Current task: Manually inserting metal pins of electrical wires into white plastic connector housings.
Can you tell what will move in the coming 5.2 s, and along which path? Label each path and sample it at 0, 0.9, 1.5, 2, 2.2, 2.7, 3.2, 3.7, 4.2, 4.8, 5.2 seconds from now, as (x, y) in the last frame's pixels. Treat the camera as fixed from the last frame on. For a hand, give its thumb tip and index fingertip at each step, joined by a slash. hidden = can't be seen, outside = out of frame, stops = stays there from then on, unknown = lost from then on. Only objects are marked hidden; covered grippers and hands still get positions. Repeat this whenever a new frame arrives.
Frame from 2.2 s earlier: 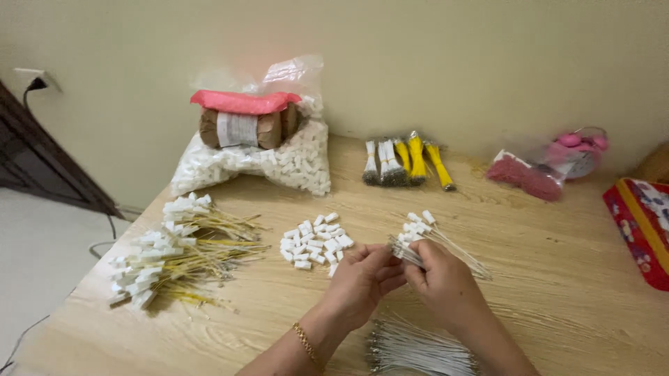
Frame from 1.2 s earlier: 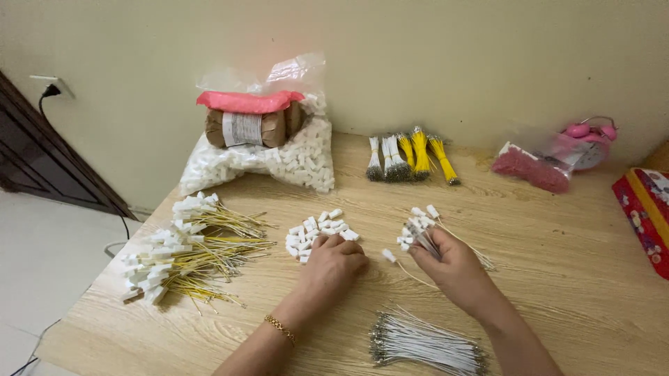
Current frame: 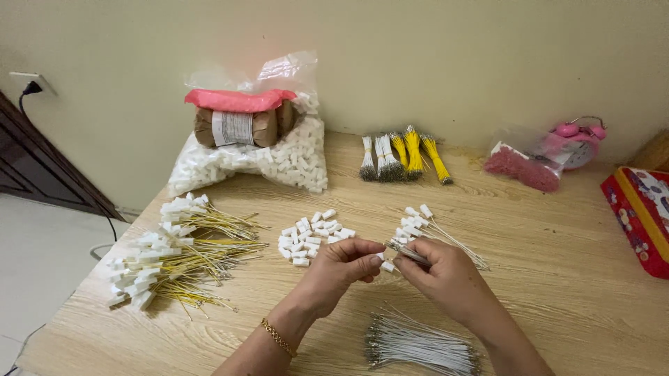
bunch of white wires with metal pins: (410, 254) (406, 252) (403, 251) (408, 239) (473, 211) (447, 231) (408, 247) (419, 246) (409, 254) stops
white plastic connector housing: (379, 256) (384, 258) (391, 251) (401, 253) (405, 254) (405, 254) hidden hidden hidden hidden hidden
white plastic connector housing: hidden hidden hidden hidden hidden (346, 244) (361, 243) (378, 243) (380, 245) (382, 251) (383, 251)
left hand: (377, 261)/(382, 253) (380, 262)/(384, 255) (383, 254)/(385, 250) (382, 261)/(384, 253) (377, 268)/(379, 262) (353, 254)/(353, 243) (365, 259)/(367, 250) (369, 241)/(377, 231) (370, 239)/(376, 242) (371, 241)/(372, 248) (373, 241)/(376, 248)
right hand: (400, 266)/(406, 274) (398, 264)/(404, 271) (399, 262)/(403, 268) (412, 244)/(410, 261) (464, 215)/(452, 223) (431, 245)/(428, 236) (394, 263)/(392, 264) (403, 259)/(399, 255) (403, 265)/(400, 250) (401, 264)/(399, 251) (400, 261)/(401, 259)

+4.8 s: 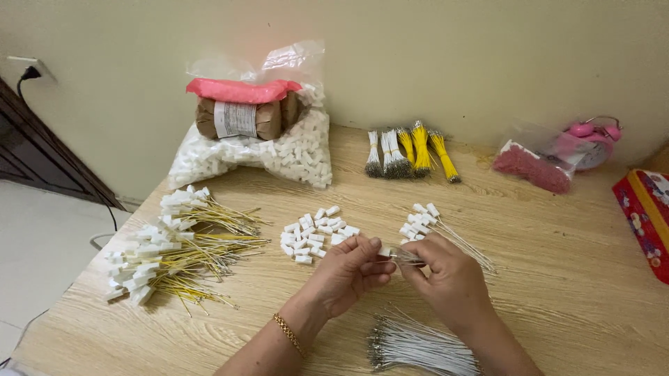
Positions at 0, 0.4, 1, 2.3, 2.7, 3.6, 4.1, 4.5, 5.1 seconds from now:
bunch of white wires with metal pins: (409, 258) (410, 256) (423, 245) (411, 241) (415, 252) (411, 251) (409, 249) (412, 254) (438, 236)
white plastic connector housing: (385, 252) (386, 252) (404, 249) hidden hidden hidden hidden hidden hidden
white plastic connector housing: hidden hidden hidden hidden (376, 244) (386, 247) (388, 250) (394, 256) (408, 257)
left hand: (374, 241)/(376, 249) (376, 242)/(379, 249) (348, 229)/(348, 218) (387, 250)/(391, 252) (367, 235)/(373, 234) (377, 243)/(380, 238) (380, 246)/(380, 242) (386, 251)/(388, 249) (363, 239)/(354, 225)
right hand: (405, 267)/(403, 253) (404, 264)/(404, 262) (419, 251)/(418, 254) (407, 251)/(400, 252) (402, 261)/(398, 258) (402, 258)/(402, 260) (401, 257)/(405, 262) (404, 261)/(409, 272) (433, 239)/(431, 232)

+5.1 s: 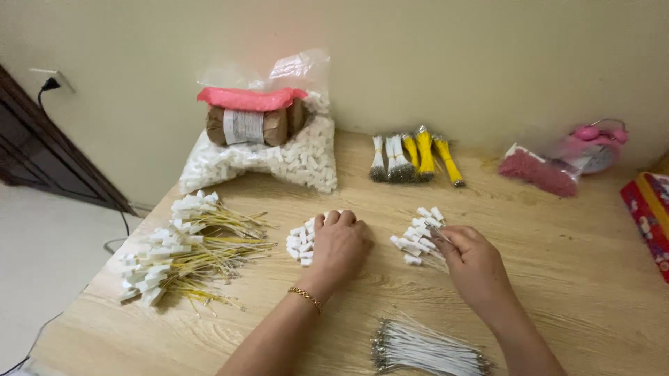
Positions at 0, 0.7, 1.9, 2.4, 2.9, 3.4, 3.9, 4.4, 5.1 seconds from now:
bunch of white wires with metal pins: (442, 239) (433, 250) (427, 254) (422, 251) (432, 251) (439, 237) (429, 242) (430, 239) (424, 251)
white plastic connector housing: hidden (399, 250) (400, 248) (401, 250) (410, 261) (410, 261) (410, 261) (410, 261) hidden
left hand: (368, 243)/(360, 230) (392, 242)/(401, 240) (390, 244)/(397, 237) (389, 244)/(396, 239) (349, 206)/(343, 203) (338, 216)/(328, 212) (387, 233)/(393, 228) (397, 239)/(403, 248) (378, 229)/(389, 234)
right hand: (437, 242)/(435, 236) (417, 259)/(413, 255) (415, 257)/(413, 263) (413, 257)/(414, 264) (427, 255)/(424, 260) (428, 241)/(429, 239) (419, 248)/(416, 256) (421, 246)/(415, 256) (410, 258)/(412, 257)

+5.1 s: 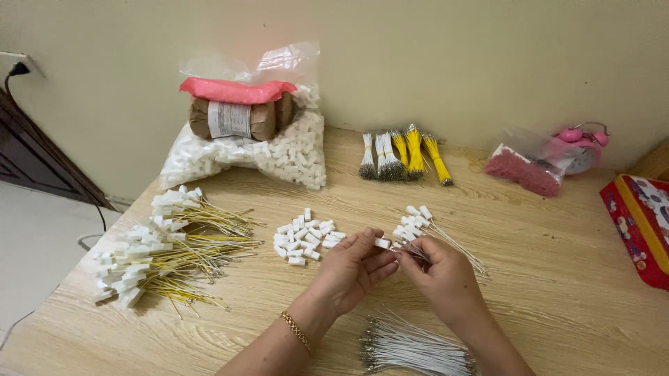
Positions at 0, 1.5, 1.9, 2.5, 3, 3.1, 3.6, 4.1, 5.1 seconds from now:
bunch of white wires with metal pins: (415, 254) (410, 253) (408, 253) (427, 236) (427, 249) (426, 251) (419, 253) stops
white plastic connector housing: (383, 243) (387, 247) (390, 249) (390, 269) stops
white plastic connector housing: hidden hidden hidden hidden hidden hidden (396, 250) (383, 240) (389, 243)
left hand: (369, 230)/(380, 235) (378, 236)/(382, 245) (381, 239)/(383, 248) (346, 236)/(338, 232) (371, 231)/(376, 231) (383, 240)/(390, 236) (389, 249)/(393, 248) (374, 234)/(382, 230) (378, 236)/(383, 236)
right hand: (401, 261)/(402, 260) (405, 261)/(405, 255) (403, 261)/(403, 256) (427, 246)/(419, 234) (410, 255)/(406, 257) (408, 256)/(405, 258) (403, 259)/(403, 259) (407, 255)/(404, 251) (407, 254)/(405, 254)

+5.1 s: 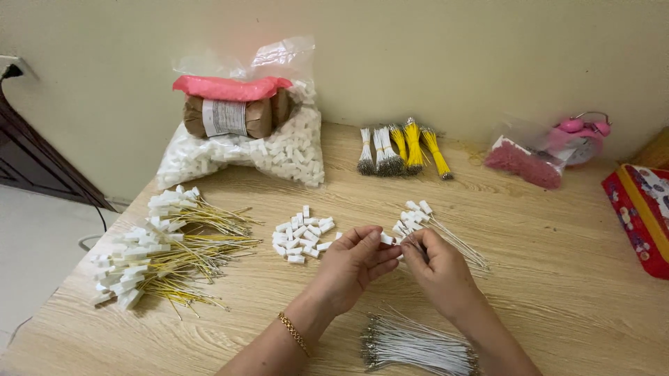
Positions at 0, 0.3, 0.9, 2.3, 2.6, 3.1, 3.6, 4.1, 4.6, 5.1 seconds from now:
bunch of white wires with metal pins: (419, 249) (413, 248) (419, 234) (417, 250) (410, 252) (409, 250) (413, 243) (418, 240) (408, 250) (414, 252)
white plastic connector housing: (387, 239) (391, 241) (382, 253) hidden hidden hidden hidden hidden hidden hidden
white plastic connector housing: hidden hidden hidden (379, 240) (380, 246) (386, 245) (380, 255) (380, 255) hidden hidden
left hand: (375, 233)/(380, 232) (380, 239)/(383, 236) (320, 237)/(320, 227) (374, 244)/(380, 237) (378, 248)/(383, 243) (378, 248)/(381, 243) (357, 231)/(357, 206) (345, 241)/(342, 236) (379, 244)/(383, 246) (383, 248)/(388, 251)
right hand: (405, 250)/(403, 250) (405, 254)/(404, 251) (418, 240)/(414, 237) (407, 258)/(402, 248) (400, 260)/(396, 252) (402, 260)/(402, 257) (408, 250)/(402, 256) (410, 243)/(414, 244) (398, 257)/(399, 260) (398, 257)/(394, 254)

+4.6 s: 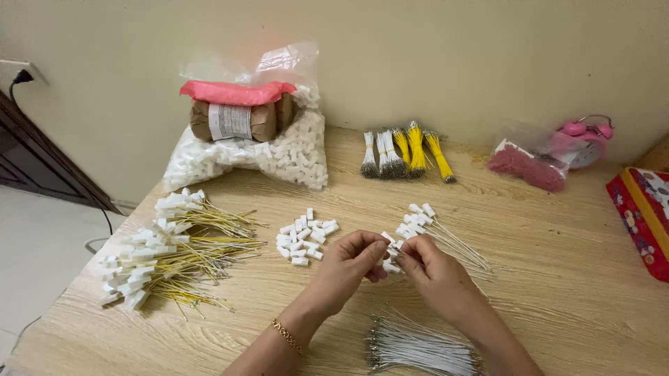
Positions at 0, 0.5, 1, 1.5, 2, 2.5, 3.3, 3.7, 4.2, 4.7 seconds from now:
white plastic connector housing: hidden (394, 252) (375, 244) (381, 244) (383, 244) (384, 243) (382, 259) (382, 259) (382, 259) hidden
left hand: (383, 247)/(387, 249) (387, 251)/(392, 254) (364, 234)/(377, 230) (369, 236)/(379, 234) (370, 237)/(376, 238) (371, 238)/(376, 239) (353, 228)/(353, 217) (336, 238)/(337, 230) (351, 238)/(355, 227) (384, 259)/(387, 243)
right hand: (402, 260)/(403, 263) (402, 260)/(398, 257) (400, 261)/(397, 255) (403, 262)/(400, 251) (406, 259)/(406, 255) (407, 257)/(408, 251) (413, 256)/(406, 254) (415, 248)/(423, 240) (410, 256)/(404, 251) (412, 262)/(407, 259)

